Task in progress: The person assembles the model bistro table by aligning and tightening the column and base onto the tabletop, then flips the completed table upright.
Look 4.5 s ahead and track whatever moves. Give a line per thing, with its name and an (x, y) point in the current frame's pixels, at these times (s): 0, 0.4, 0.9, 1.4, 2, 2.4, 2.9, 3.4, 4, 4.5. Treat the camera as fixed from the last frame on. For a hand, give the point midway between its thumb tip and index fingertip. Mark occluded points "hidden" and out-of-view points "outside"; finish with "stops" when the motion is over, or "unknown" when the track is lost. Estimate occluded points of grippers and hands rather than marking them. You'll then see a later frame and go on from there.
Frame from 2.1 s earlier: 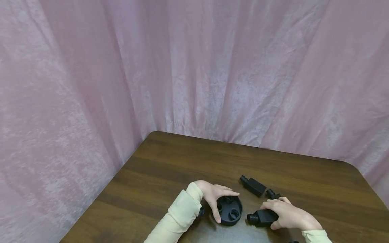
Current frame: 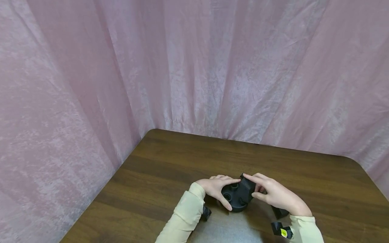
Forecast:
round black tabletop disc: (235, 198) (234, 199) (235, 198) (235, 198) (235, 197) (236, 197) (236, 197) (236, 197) (236, 196) (233, 187)
left hand: (234, 192) (234, 192) (233, 192) (234, 192) (234, 192) (234, 192) (234, 191) (235, 191) (234, 191) (232, 183)
right hand: (245, 184) (247, 181) (249, 185) (252, 189) (239, 192) (237, 183) (251, 185) (250, 187) (251, 193) (277, 193)

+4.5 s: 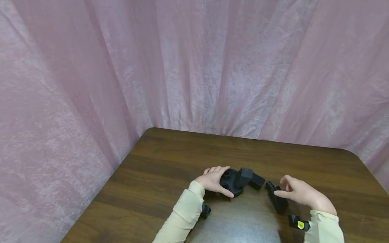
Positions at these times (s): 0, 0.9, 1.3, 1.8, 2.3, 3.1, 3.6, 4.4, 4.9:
black square table leg: (243, 178) (241, 175) (243, 176) (243, 174) (241, 170) stops
black square table leg: (277, 198) (277, 201) (254, 186) (244, 185) (248, 184) (245, 187) (242, 184) stops
left hand: (229, 180) (224, 182) (225, 186) stops
right hand: (274, 188) (275, 192) (254, 182) (243, 183) (247, 183) (251, 181) (244, 179) (243, 182) (239, 176)

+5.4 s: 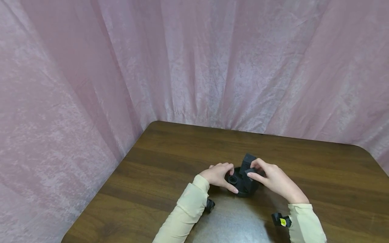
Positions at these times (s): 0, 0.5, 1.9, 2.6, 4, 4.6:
black square table leg: (247, 163) (247, 165) (247, 163) (246, 165) (239, 162) (237, 162)
black square table leg: hidden hidden hidden hidden (261, 173) (277, 168)
right hand: (248, 170) (254, 175) (245, 176) (255, 175) (262, 178) (275, 161)

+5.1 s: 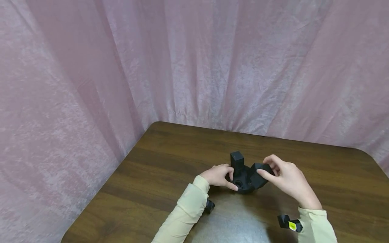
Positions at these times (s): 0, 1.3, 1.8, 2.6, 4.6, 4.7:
black square table leg: (255, 177) (260, 168) stops
black square table leg: (261, 171) (239, 179) stops
right hand: (258, 167) (238, 169) (238, 169) (239, 169) (239, 179) (238, 180)

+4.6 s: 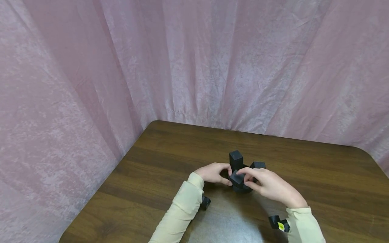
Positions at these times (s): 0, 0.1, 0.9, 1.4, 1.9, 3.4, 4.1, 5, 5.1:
right hand: (238, 179) (237, 179) (234, 176) (234, 171) (240, 170) (241, 180) (236, 178) (249, 192) (248, 192)

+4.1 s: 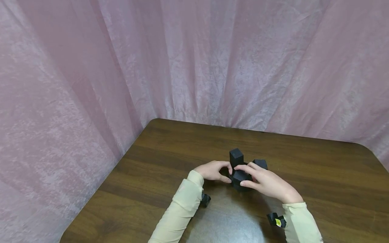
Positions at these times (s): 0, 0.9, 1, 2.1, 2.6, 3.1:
round black tabletop disc: (242, 178) (242, 179) (242, 179) (245, 175) (245, 171) hidden
black square table leg: (239, 179) (239, 179) (239, 179) (245, 152) (243, 151) hidden
left hand: (229, 178) (228, 179) (228, 179) (231, 167) (232, 159) unknown
right hand: (236, 176) (249, 190) (249, 190) (253, 171) (253, 159) unknown

